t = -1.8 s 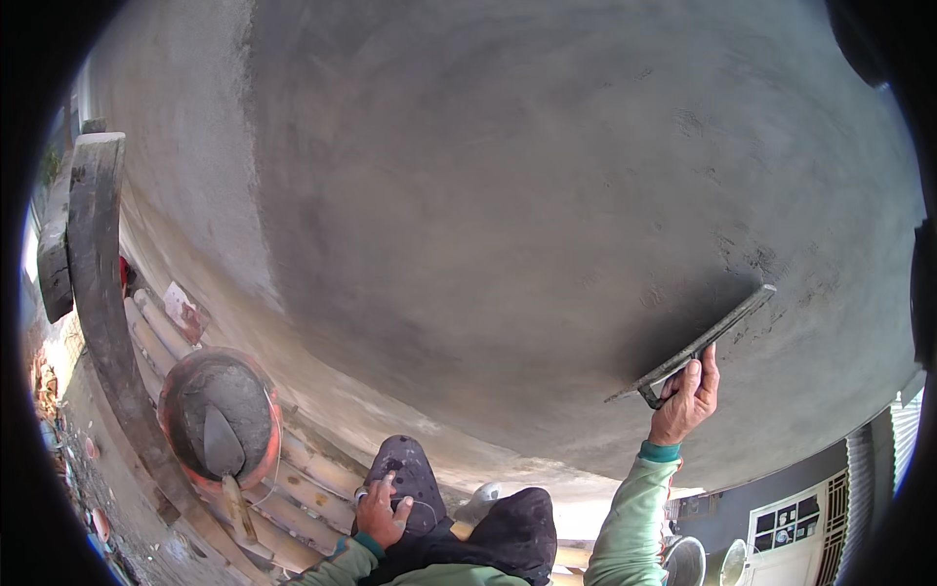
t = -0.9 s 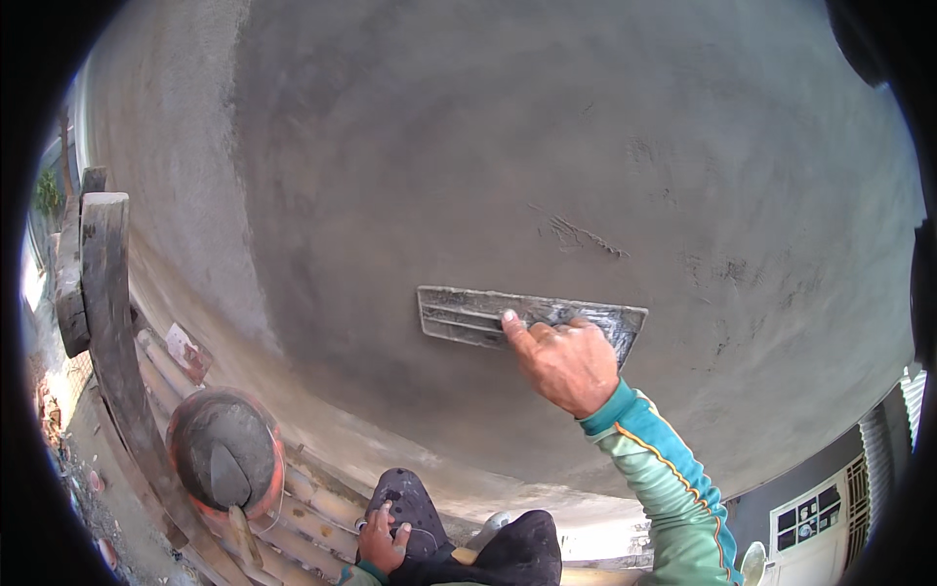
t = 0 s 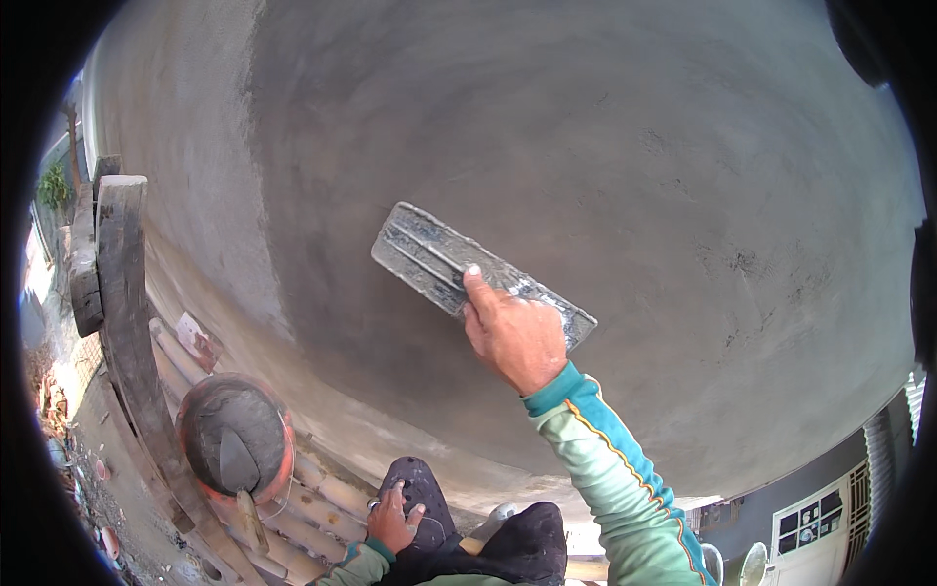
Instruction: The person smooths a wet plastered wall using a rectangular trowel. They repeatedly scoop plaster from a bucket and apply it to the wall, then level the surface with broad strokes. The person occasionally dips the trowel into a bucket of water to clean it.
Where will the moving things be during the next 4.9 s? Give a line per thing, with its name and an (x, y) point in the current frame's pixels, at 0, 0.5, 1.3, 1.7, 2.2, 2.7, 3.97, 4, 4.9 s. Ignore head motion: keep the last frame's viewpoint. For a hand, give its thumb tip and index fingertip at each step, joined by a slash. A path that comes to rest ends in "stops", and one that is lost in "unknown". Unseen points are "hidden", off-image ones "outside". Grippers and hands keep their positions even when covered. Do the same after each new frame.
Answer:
rectangular plastering trowel: (480, 281) (628, 255) (627, 268) (412, 314) (667, 303) (464, 368) (648, 376) (649, 375) (685, 257)
right hand: (479, 309)/(480, 274) (642, 280)/(627, 244) (627, 305)/(641, 274) (403, 326)/(398, 300) (658, 330)/(672, 302) (473, 395)/(473, 362) (634, 398)/(649, 378) (641, 398)/(656, 379) (684, 283)/(698, 256)

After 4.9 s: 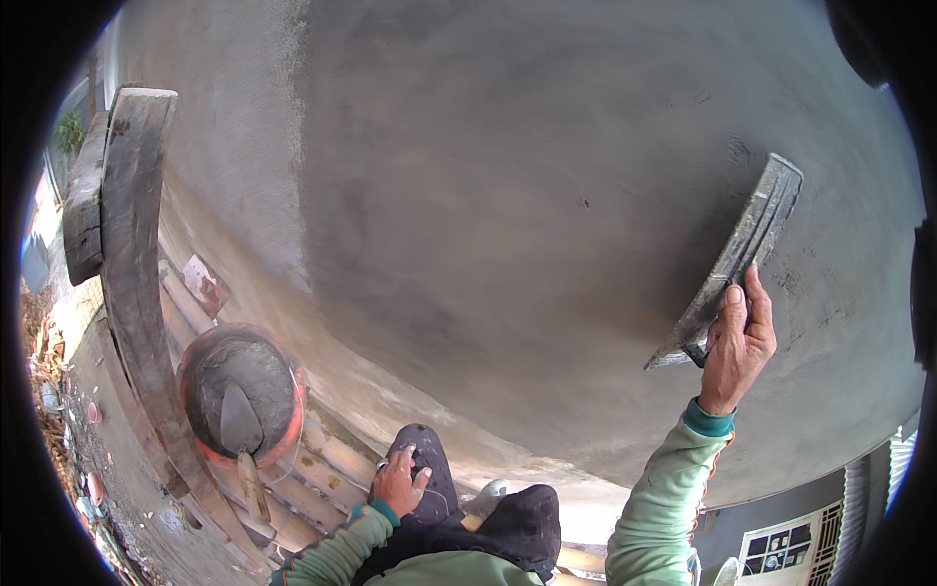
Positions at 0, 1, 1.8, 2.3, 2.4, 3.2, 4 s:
rectangular plastering trowel: (736, 265) (666, 251) (449, 351) (757, 149) (652, 139) (506, 253) (793, 304)
right hand: (734, 290)/(747, 266) (674, 281)/(694, 250) (434, 361)/(431, 341) (768, 166)/(772, 138) (674, 170)/(684, 136) (485, 283)/(477, 240) (797, 324)/(806, 301)

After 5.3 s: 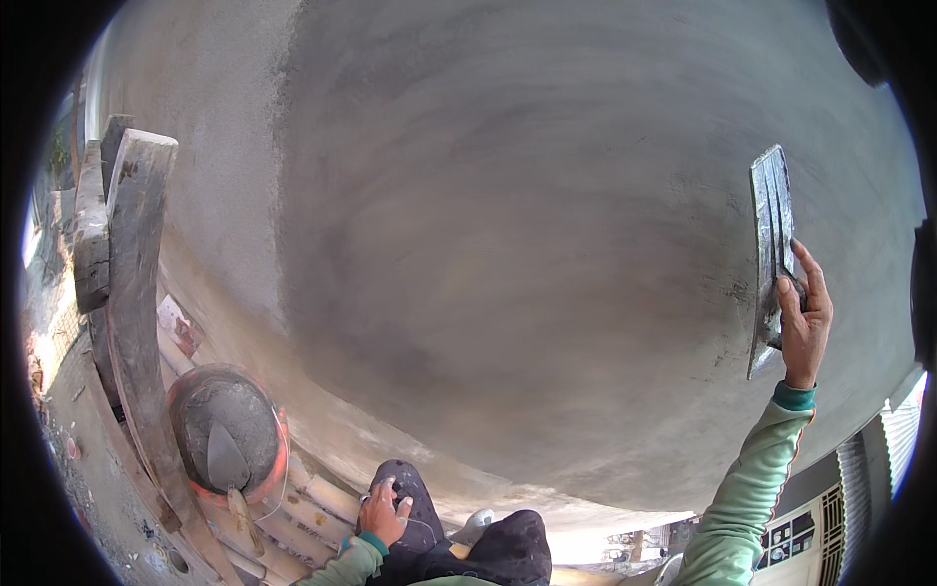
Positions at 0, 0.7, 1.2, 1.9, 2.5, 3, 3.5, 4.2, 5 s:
rectangular plastering trowel: (773, 261) (494, 315) (637, 159) (390, 403) (548, 435) (680, 364) (649, 454) (580, 441) (499, 460)
left hand: (409, 503)/(392, 479) (407, 503)/(389, 480) (413, 501)/(395, 480) (413, 503)/(395, 481) (409, 507)/(395, 482) (398, 503)/(389, 478) (393, 500)/(386, 476) (394, 504)/(385, 480) (358, 524)/(327, 499)
right hand: (783, 275)/(795, 241) (491, 338)/(477, 294) (639, 164)/(649, 130) (406, 414)/(402, 395) (553, 457)/(552, 437) (667, 390)/(695, 381) (652, 458)/(659, 455) (571, 458)/(593, 439) (501, 477)/(501, 453)

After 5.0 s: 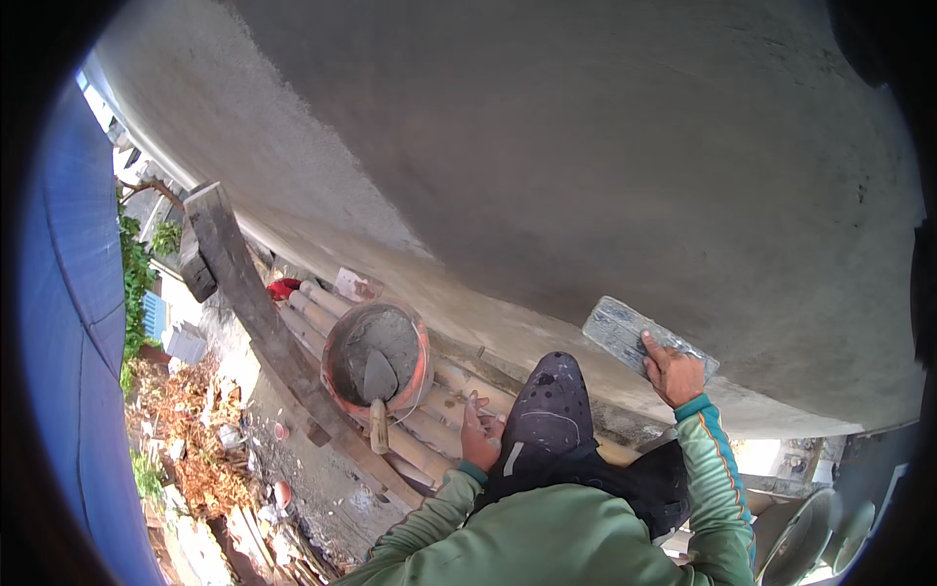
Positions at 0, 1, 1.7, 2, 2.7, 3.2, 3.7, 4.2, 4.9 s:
rectangular plastering trowel: (649, 343) (659, 375) (657, 371) (641, 365) (433, 360) (517, 329) (840, 324) (747, 223) (872, 255)
pointed trowel with wooden handle: (379, 397) (344, 382) (352, 378) (350, 373) (347, 383) (363, 375) (450, 408) stops
left hand: (502, 417)/(476, 394) (366, 422)/(342, 395) (364, 394)/(363, 395) (361, 403)/(364, 394) (413, 452)/(382, 430) (416, 439)/(384, 420) (428, 390)/(397, 350) (550, 425)/(554, 394) (557, 419)/(552, 395)
right hand: (651, 364)/(650, 334) (664, 390)/(672, 366) (662, 385)/(669, 362) (644, 376)/(651, 350) (445, 367)/(424, 374) (524, 353)/(497, 355) (837, 348)/(835, 317) (743, 260)/(766, 236) (859, 287)/(875, 272)

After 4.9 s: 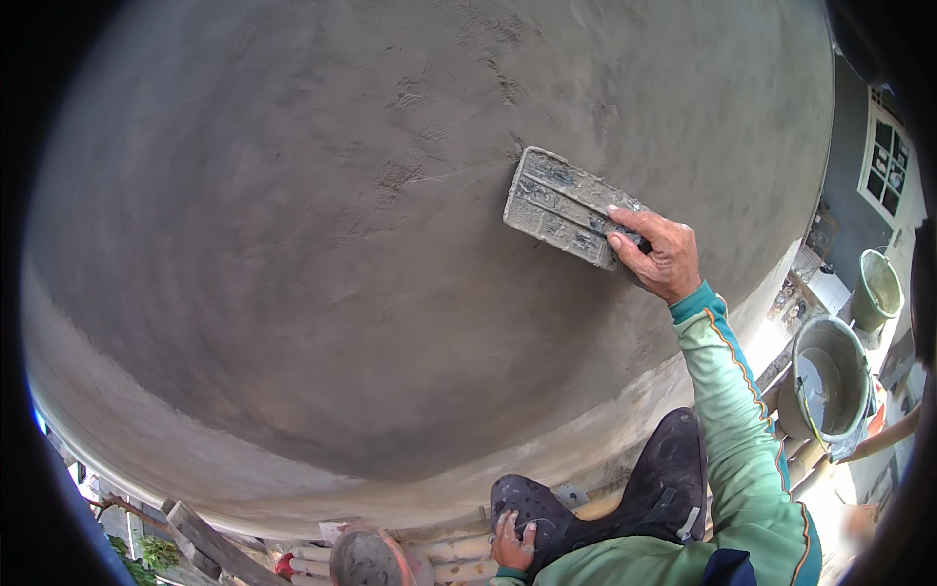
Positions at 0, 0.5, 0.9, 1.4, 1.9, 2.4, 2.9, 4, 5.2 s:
rectangular plastering trowel: (589, 217) (617, 237) (502, 337) (522, 356) (594, 212) (635, 227) (557, 393) (559, 451) (619, 392)
left hand: (534, 527)/(515, 515) (532, 524)/(514, 513) (529, 526)/(512, 515) (531, 521)/(514, 511) (533, 526)/(518, 515) (530, 524)/(514, 514) (535, 522)/(517, 512) (546, 481)/(544, 461) (608, 453)/(597, 429)
right hand: (602, 250)/(603, 222) (615, 258)/(622, 238) (526, 356)/(524, 327) (533, 365)/(524, 343) (624, 228)/(618, 201) (647, 248)/(646, 230) (582, 390)/(574, 377) (818, 416)/(822, 420) (640, 394)/(612, 386)

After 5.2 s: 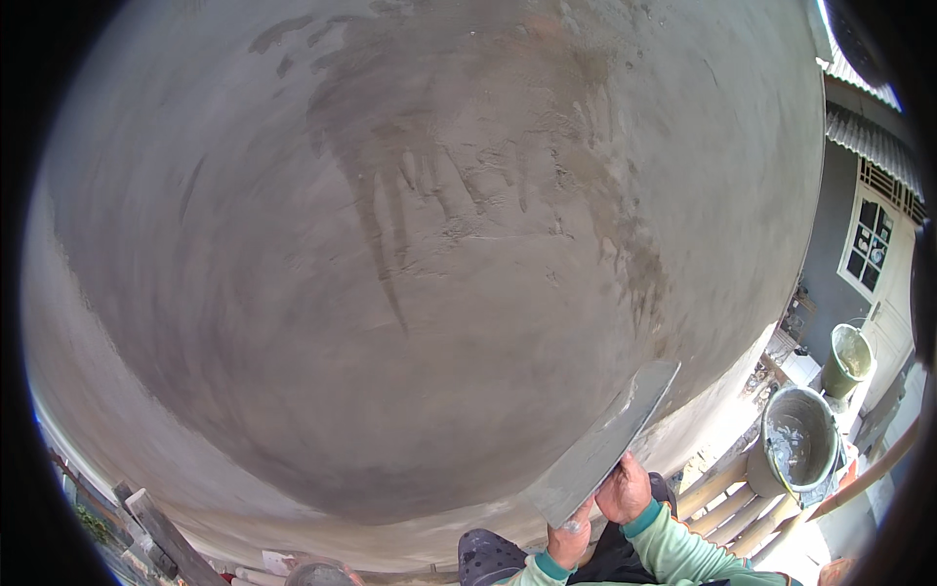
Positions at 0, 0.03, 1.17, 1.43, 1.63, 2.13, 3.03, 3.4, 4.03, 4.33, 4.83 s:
rectangular plastering trowel: (605, 447) (608, 437) (679, 131) (516, 223) (531, 294) (590, 290) (620, 297) (534, 436) (562, 410) (548, 336) (444, 459)
left hand: (591, 502)/(581, 481) (597, 503)/(585, 479) (505, 560)/(494, 549) (505, 564)/(493, 554) (506, 563)/(494, 553) (503, 565)/(490, 552) (496, 573)/(483, 560) (439, 585)/(400, 506) outside/(308, 461) (271, 581)/(278, 453) outside/(225, 550)
right hand: (625, 448)/(598, 441) (631, 436)/(606, 428) (698, 120)/(683, 130) (558, 219)/(558, 200) (553, 310)/(545, 290) (610, 319)/(619, 288) (619, 322)/(627, 294) (548, 435)/(542, 409) (575, 421)/(581, 398) (545, 367)/(557, 340) (462, 465)/(446, 433)

